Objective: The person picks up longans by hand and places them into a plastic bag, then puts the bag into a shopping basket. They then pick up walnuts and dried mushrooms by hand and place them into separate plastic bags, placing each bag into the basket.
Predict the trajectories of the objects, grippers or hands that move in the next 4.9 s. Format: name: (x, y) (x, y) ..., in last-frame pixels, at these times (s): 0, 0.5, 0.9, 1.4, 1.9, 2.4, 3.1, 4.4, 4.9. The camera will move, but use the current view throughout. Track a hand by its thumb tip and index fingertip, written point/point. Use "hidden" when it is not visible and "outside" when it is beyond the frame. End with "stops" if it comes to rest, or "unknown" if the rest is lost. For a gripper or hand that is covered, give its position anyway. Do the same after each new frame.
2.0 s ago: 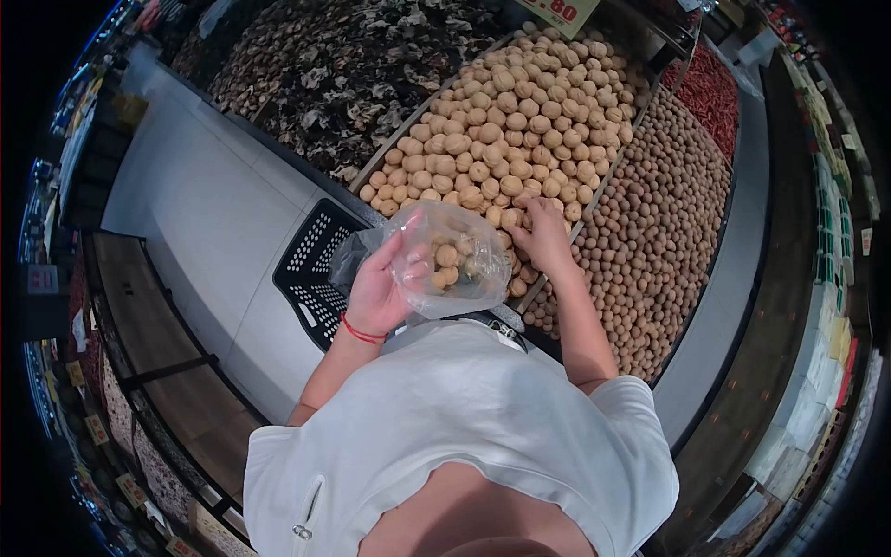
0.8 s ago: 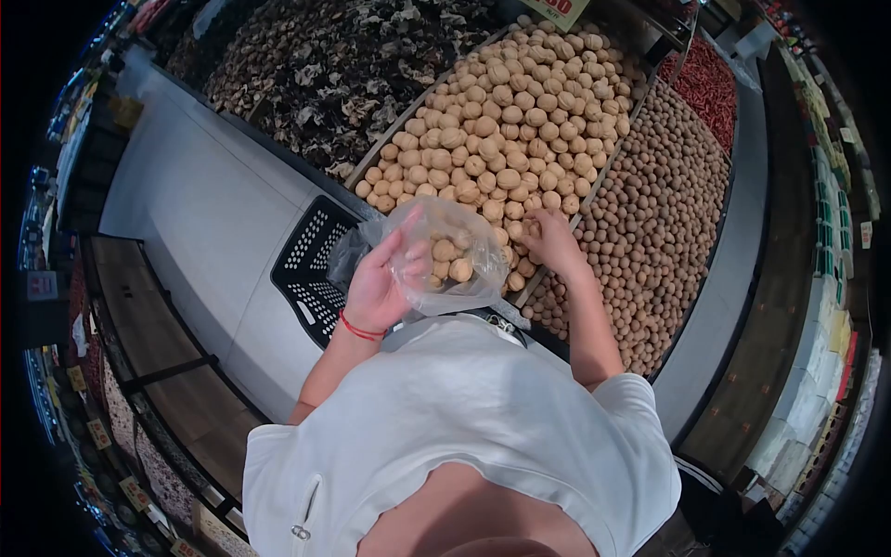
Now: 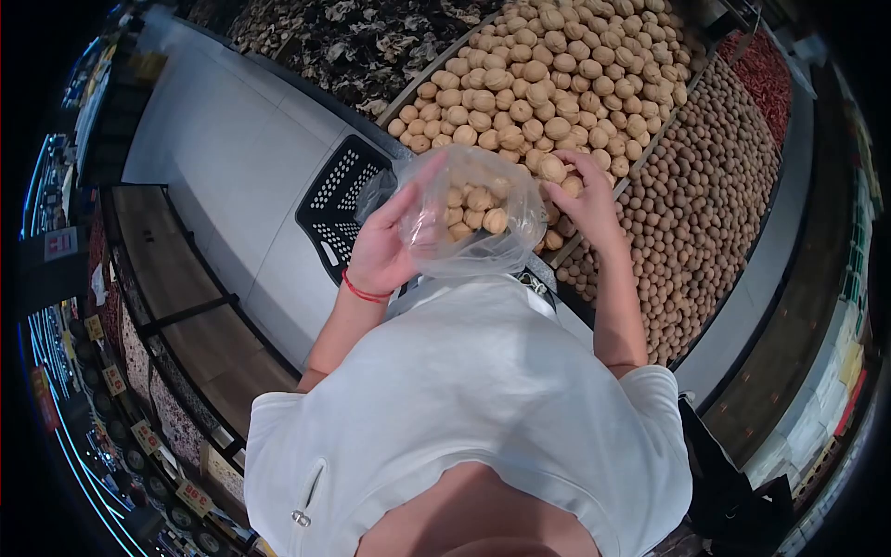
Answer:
walnut: (551, 168) (463, 221) hidden hidden hidden hidden hidden hidden hidden
walnut: hidden hidden hidden (586, 118) (554, 121) (521, 110) hidden hidden hidden
right hand: (554, 183)/(564, 155) (474, 223)/(468, 197) (558, 140)/(580, 106) (573, 126)/(582, 100) (553, 125)/(561, 110) (513, 110)/(512, 98) (564, 110)/(569, 89) (546, 65)/(560, 38) (549, 40)/(559, 16)

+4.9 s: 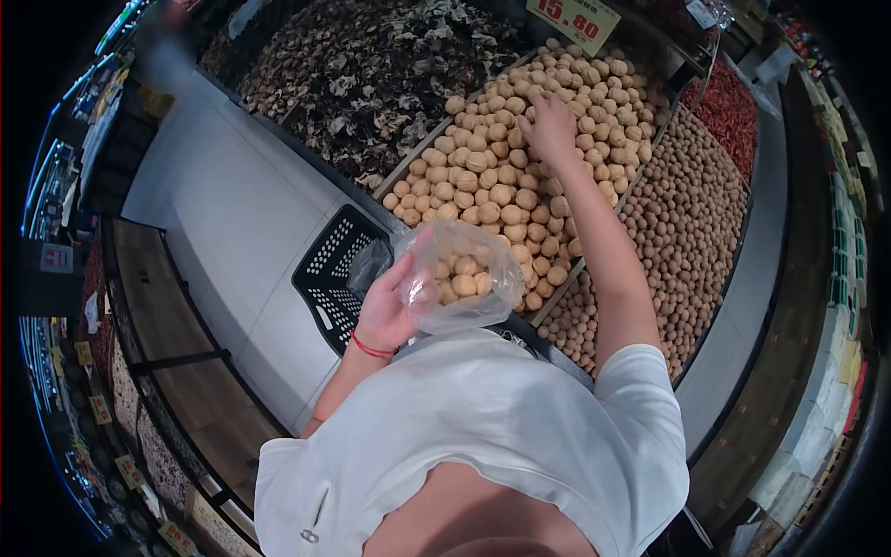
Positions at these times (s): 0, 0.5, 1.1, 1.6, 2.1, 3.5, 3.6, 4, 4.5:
clear plastic bag of walnuts: (461, 276) (443, 274) (409, 244) (403, 265) (426, 283) (361, 315) (357, 316) (310, 322) (261, 320)
walnut: (455, 104) (455, 104) (457, 62) (460, 71) (446, 274) hidden hidden hidden hidden
left hand: (407, 255)/(428, 230) (411, 262)/(431, 238) (398, 265)/(418, 240) (391, 268)/(410, 242) (400, 264)/(420, 241) (412, 323)/(398, 282) (421, 328)/(399, 281) (392, 322)/(370, 288) (331, 287)/(325, 267)
right hand: (523, 118)/(532, 94) (457, 111)/(457, 99) (458, 81)/(461, 69) (472, 91)/(474, 81) (449, 292)/(444, 275) (463, 256)/(456, 227) (458, 257)/(452, 225) (390, 322)/(390, 305) (343, 285)/(330, 263)

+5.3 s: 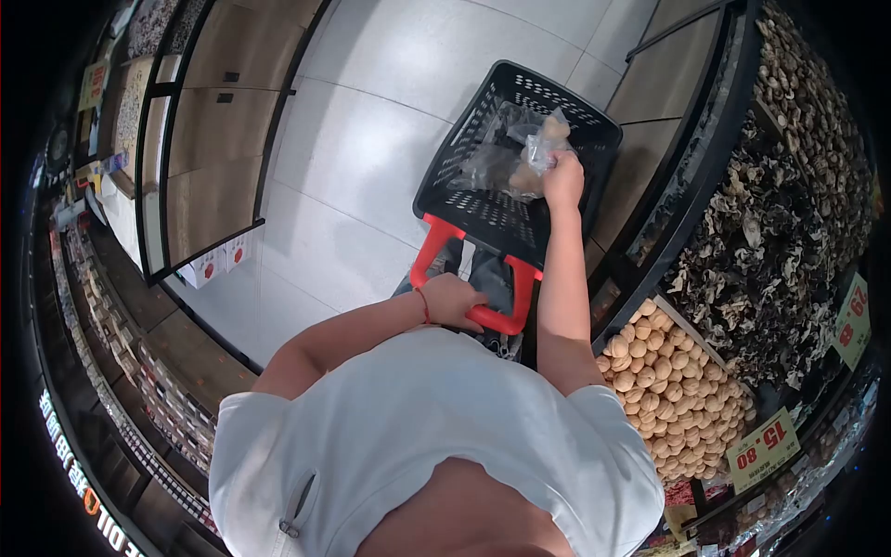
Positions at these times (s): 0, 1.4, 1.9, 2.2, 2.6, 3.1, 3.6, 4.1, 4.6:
clear plastic bag of walnuts: (540, 153) (529, 114) (536, 93) stops
black shopping basket with red handle: (515, 170) (519, 165) (524, 159) (526, 156) (531, 149) (555, 104) (580, 54) (597, 9) outside
crumpled plastic bag of longans: (494, 156) (494, 156) (536, 162) (532, 147) (525, 167) (529, 135) (575, 83) (595, 28) outside
right hand: (554, 165)/(551, 155) (506, 168)/(506, 165) (532, 161)/(530, 161) (528, 162)/(527, 161) (510, 197)/(506, 202) (561, 154)/(556, 167) (611, 98)/(610, 112) (635, 27)/(635, 39) outside

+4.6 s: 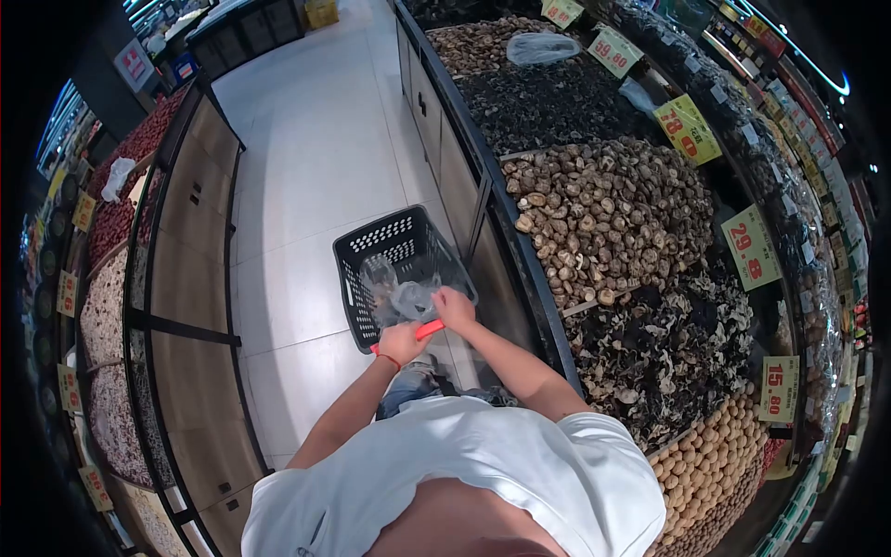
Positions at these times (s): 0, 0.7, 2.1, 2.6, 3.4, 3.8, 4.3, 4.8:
black shopping basket with red handle: (402, 277) (388, 223) (393, 153) stops
crumpled plastic bag of longans: (414, 301) (391, 243) (403, 173) stops
empty clear plastic bag: (638, 95) (638, 95) (606, 127) (597, 165) (610, 140) (593, 118) (581, 123) (598, 89)
left hand: (430, 335)/(419, 334) (393, 253)/(384, 251) (438, 86)/(444, 85) (518, 76)/(529, 60) (544, 55)/(543, 58) (544, 46)/(543, 49) (527, 61)/(511, 66) outside
right hand: (432, 295)/(440, 301) (402, 220)/(408, 226) (639, 19)/(633, 18) (634, 102)/(647, 114) (581, 113)/(590, 112) (593, 102)/(596, 104) (560, 132)/(565, 139) (637, 61)/(632, 61)

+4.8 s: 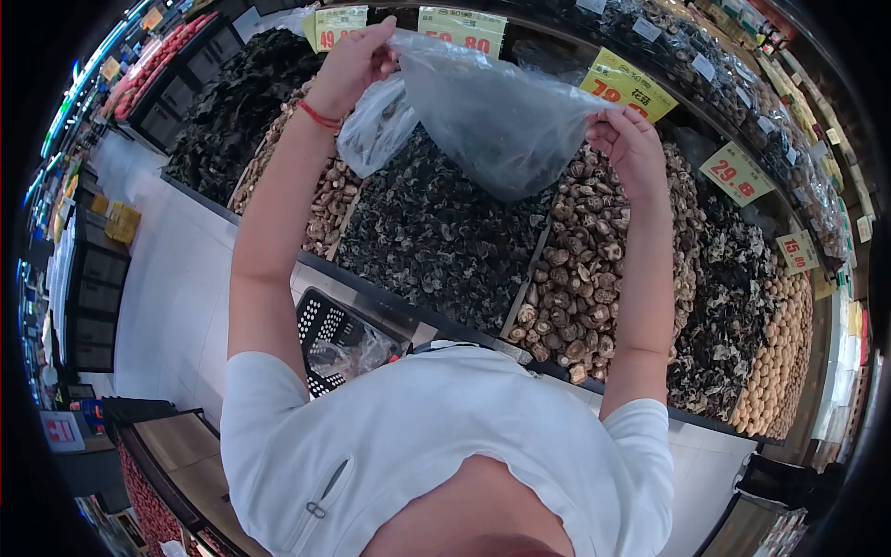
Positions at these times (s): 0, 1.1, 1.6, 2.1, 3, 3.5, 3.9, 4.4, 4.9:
black shopping basket with red handle: (345, 345) (345, 345) (345, 345) (345, 345) (345, 345) (345, 345) (345, 345) (333, 360) (311, 357)
empty clear plastic bag: (494, 118) hidden hidden hidden (657, 231) (712, 231) (696, 212) (701, 218) (701, 218)

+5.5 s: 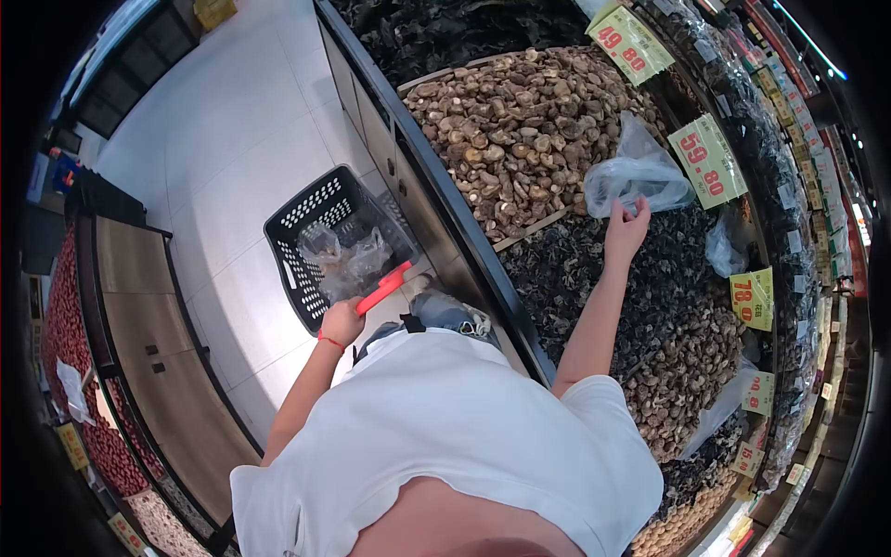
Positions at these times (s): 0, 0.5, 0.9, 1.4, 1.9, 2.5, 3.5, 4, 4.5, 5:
black shopping basket with red handle: (338, 246) (330, 210) (319, 176) stops
clear plastic bag with rolled rim: (636, 175) (635, 177) (638, 127) (440, 110) (424, 129) (440, 115) (461, 120) stops
handful of dried mushrooms: hidden hidden hidden hidden hidden (574, 124) (568, 126) (532, 100) (470, 117) (472, 116)
left hand: (362, 312)/(362, 307) (336, 279)/(338, 271) (370, 202)/(361, 160) (417, 117)/(424, 102) (361, 88)/(382, 83) (386, 85)/(404, 87) (424, 93)/(443, 86) (426, 95)/(446, 91) stops
right hand: (612, 199)/(636, 195) (631, 164)/(635, 171) (601, 122)/(617, 116) (426, 92)/(434, 73) (457, 148)/(454, 125) (564, 128)/(585, 108) (558, 129)/(573, 114) (519, 106)/(528, 88) (539, 117)/(559, 95) (568, 102)/(587, 81)

